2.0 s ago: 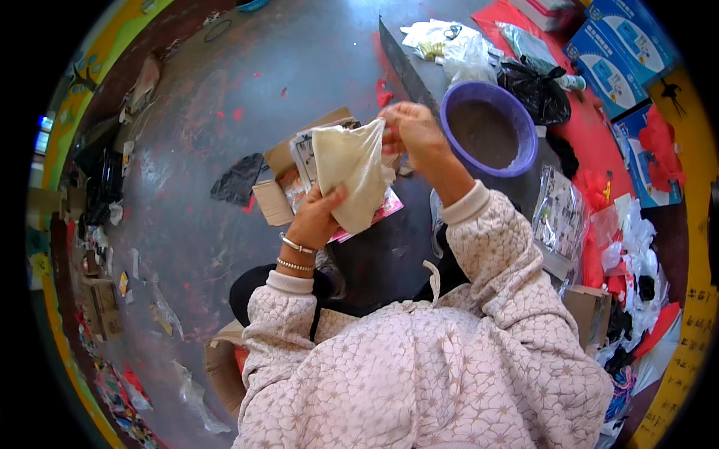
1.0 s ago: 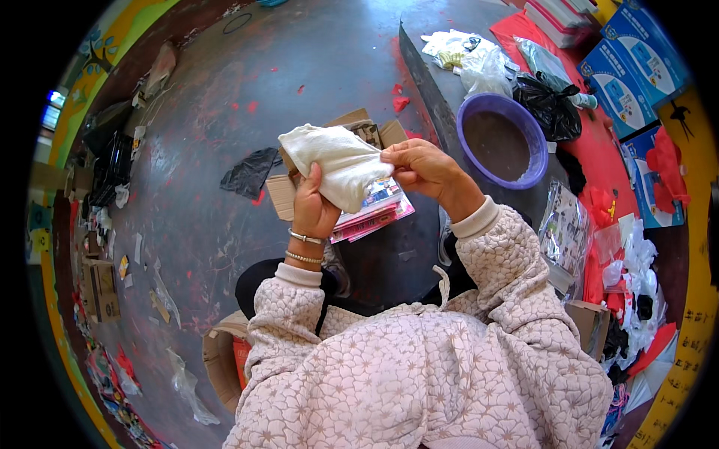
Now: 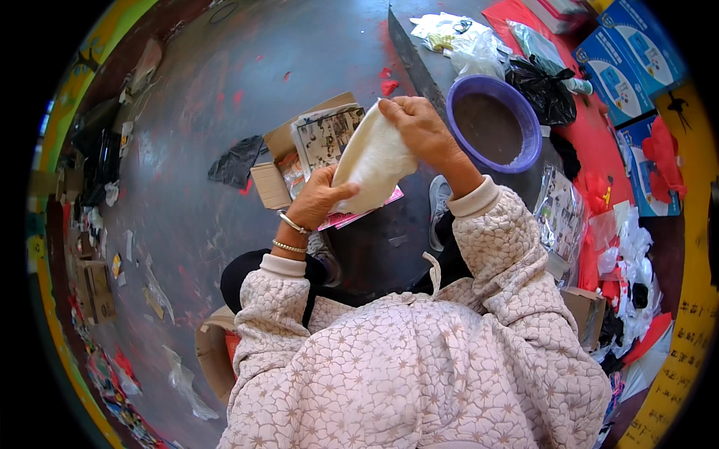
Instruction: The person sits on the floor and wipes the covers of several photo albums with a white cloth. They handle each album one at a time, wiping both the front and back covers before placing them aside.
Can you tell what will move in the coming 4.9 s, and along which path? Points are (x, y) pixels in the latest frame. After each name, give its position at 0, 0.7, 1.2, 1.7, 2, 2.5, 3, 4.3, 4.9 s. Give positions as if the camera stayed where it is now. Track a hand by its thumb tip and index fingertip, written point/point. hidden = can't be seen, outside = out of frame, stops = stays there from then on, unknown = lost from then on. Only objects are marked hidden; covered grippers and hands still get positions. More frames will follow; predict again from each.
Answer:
white cloth: (374, 159) (447, 79) (407, 88) (419, 90) (410, 89) (413, 101) (419, 136) (396, 102) (397, 104)
plastic-sleeved photo collage album with yellow back: (331, 137) (331, 137) (331, 137) (359, 159) (353, 151) (296, 144) (338, 140) (302, 130) (311, 158)
left hand: (360, 185)/(364, 173) (283, 152)/(282, 142) (362, 217)/(355, 191) (336, 204)/(339, 197) (311, 179)/(314, 179) (256, 146)/(263, 149) (333, 173)/(340, 166) (267, 165)/(286, 139) (269, 159)/(290, 140)
right hand: (380, 104)/(383, 120) (451, 66)/(447, 64) (426, 71)/(421, 73) (440, 67)/(433, 67) (434, 67)/(425, 67) (435, 70)/(427, 74) (407, 90)/(387, 106) (385, 108)/(372, 94) (388, 116)/(380, 108)

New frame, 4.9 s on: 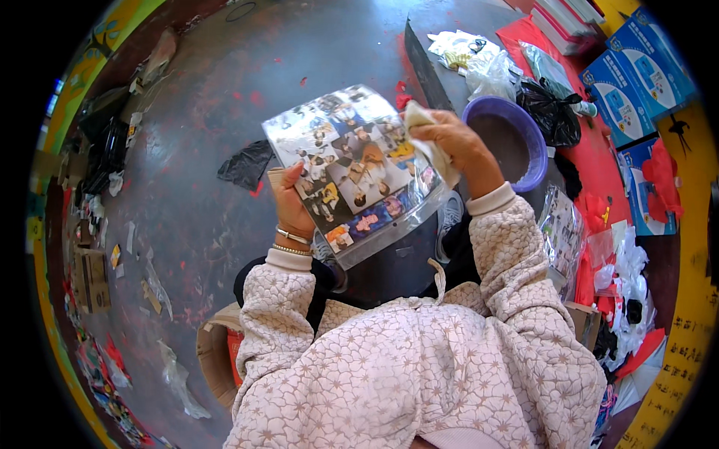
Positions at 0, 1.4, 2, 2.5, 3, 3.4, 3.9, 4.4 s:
white cloth: (422, 123) (389, 89) (419, 137) (441, 110) (454, 87) (383, 107) (434, 107) (461, 108)
plastic-sleeved photo collage album with yellow back: (354, 171) (328, 159) (332, 154) (376, 168) (363, 168) (352, 183) (363, 174) (383, 151)
left hand: (297, 165)/(318, 148) (266, 144)/(304, 127) (253, 149)/(287, 126) (296, 164)/(321, 140) (325, 166)/(337, 143) (322, 186)/(319, 148) (310, 182)/(317, 150) (278, 145)/(328, 135)
right hand: (413, 133)/(405, 125) (384, 138)/(380, 116) (435, 106)/(407, 114) (420, 123)/(419, 117) (436, 101)/(437, 92) (391, 126)/(385, 110) (427, 92)/(411, 101) (442, 94)/(441, 94)

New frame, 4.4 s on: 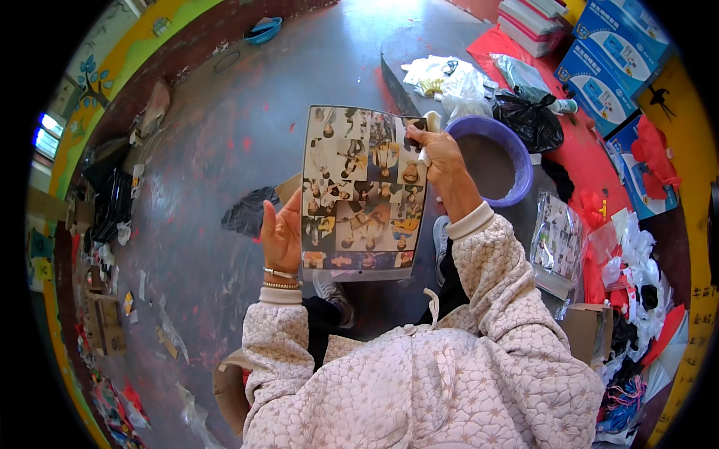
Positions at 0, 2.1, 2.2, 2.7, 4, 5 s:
white cloth: (429, 137) (362, 263) (406, 221) (338, 205) (345, 234) (379, 205)
plastic-sleeved photo collage album with yellow back: (364, 191) (363, 231) (356, 233) (353, 240) (417, 259) (375, 263)
left hand: (265, 199)/(309, 184) (335, 267)/(335, 263) (333, 269)/(334, 264) (339, 275)/(337, 261) (361, 269)/(372, 238) (352, 262)/(370, 239)
right hand: (409, 126)/(409, 127) (372, 265)/(352, 256) (402, 238)/(397, 230) (357, 217)/(346, 205) (369, 234)/(353, 226) (385, 203)/(382, 194)

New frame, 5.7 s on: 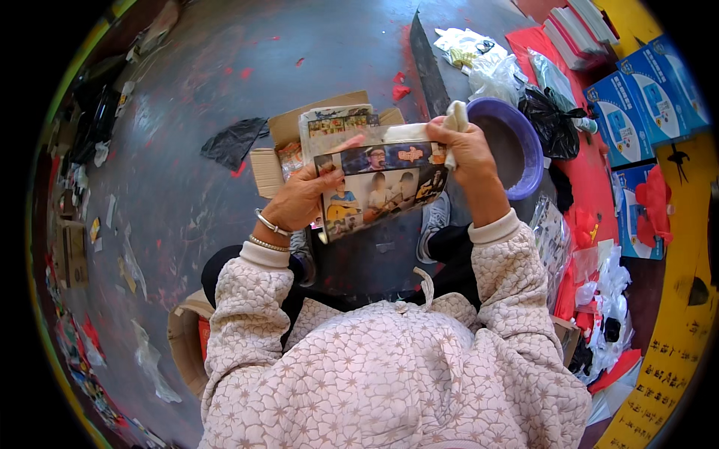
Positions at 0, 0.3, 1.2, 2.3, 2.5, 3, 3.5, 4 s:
white cloth: (453, 123) (452, 98) (347, 156) (373, 156) (368, 143) (444, 130) (392, 152) (420, 137)
plastic-sleeved photo collage album with yellow back: (380, 185) (363, 192) (364, 202) (378, 213) (374, 222) (362, 209) (367, 209) (360, 204)
left hand: (342, 169)/(355, 142) (339, 171)/(354, 150) (318, 189)/(338, 151) (357, 187)/(362, 184) (360, 179)/(367, 175) (331, 176)/(349, 165) (338, 173)/(351, 174) (318, 163)/(326, 166)
right hand: (431, 123)/(434, 122) (453, 120)/(455, 107) (368, 162)/(347, 141) (372, 124)/(362, 134) (360, 160)/(352, 151) (447, 103)/(444, 100) (379, 143)/(375, 149) (409, 173)/(403, 158)

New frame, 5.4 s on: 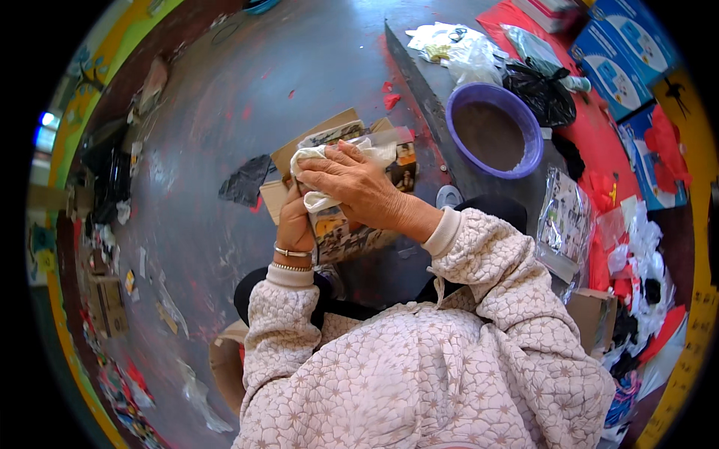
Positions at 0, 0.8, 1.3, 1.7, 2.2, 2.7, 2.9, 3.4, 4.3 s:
white cloth: (320, 171) (396, 128) (399, 109) (372, 127) (392, 110) (396, 121) (377, 127) (358, 209) (369, 168)
plastic-sleeved photo collage album with yellow back: (359, 213) (341, 206) (361, 195) (365, 206) (345, 187) (326, 188) (345, 200) (346, 223) (344, 222)
left hand: (313, 201)/(312, 163) (301, 200)/(308, 149) (296, 199)/(316, 174) (347, 211)/(348, 218) (326, 191)/(338, 168) (315, 207)/(317, 195) (327, 228)/(326, 217) (331, 252)/(330, 244) (325, 255)/(322, 239)
right hand: (334, 186)/(313, 167) (379, 127)/(370, 120) (382, 140)/(383, 130) (365, 156)/(364, 148) (388, 96)/(386, 92) (393, 103)/(388, 103) (373, 121)/(370, 118) (357, 216)/(355, 197) (366, 175)/(369, 171)

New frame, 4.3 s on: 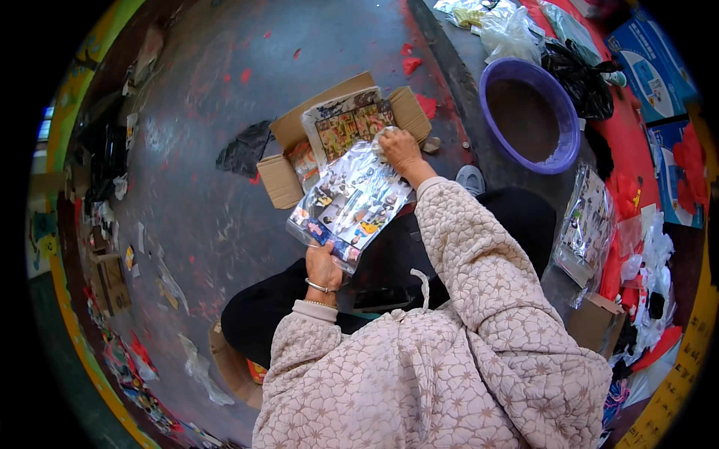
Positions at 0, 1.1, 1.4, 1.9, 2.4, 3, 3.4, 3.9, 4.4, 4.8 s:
white cloth: (383, 140) (407, 122) (399, 120) (430, 147) (435, 149) (442, 148) (450, 146) (437, 143) (452, 142) (454, 94)
plastic-sleeved photo collage album with yellow back: (353, 202) (257, 135) (300, 77) (371, 74) (363, 75) (355, 81) (363, 89) (379, 67) (380, 84) (329, 92)
left hand: (331, 239)/(327, 221) (240, 213)/(231, 195) (258, 160)/(249, 143) (284, 127)/(278, 105) (254, 139)/(253, 131) (229, 132)/(238, 138) (199, 143)/(217, 148) (227, 155)/(196, 134) (309, 177)/(332, 132) (285, 159)/(297, 139)
right hand: (380, 149)/(383, 143) (417, 99)/(412, 95) (424, 60)/(390, 66) (423, 77)/(421, 70) (427, 82)/(423, 69) (427, 83)/(424, 73) (429, 83)/(423, 84) (434, 79)/(430, 73) (433, 82)/(426, 72) (486, 36)/(441, 43)

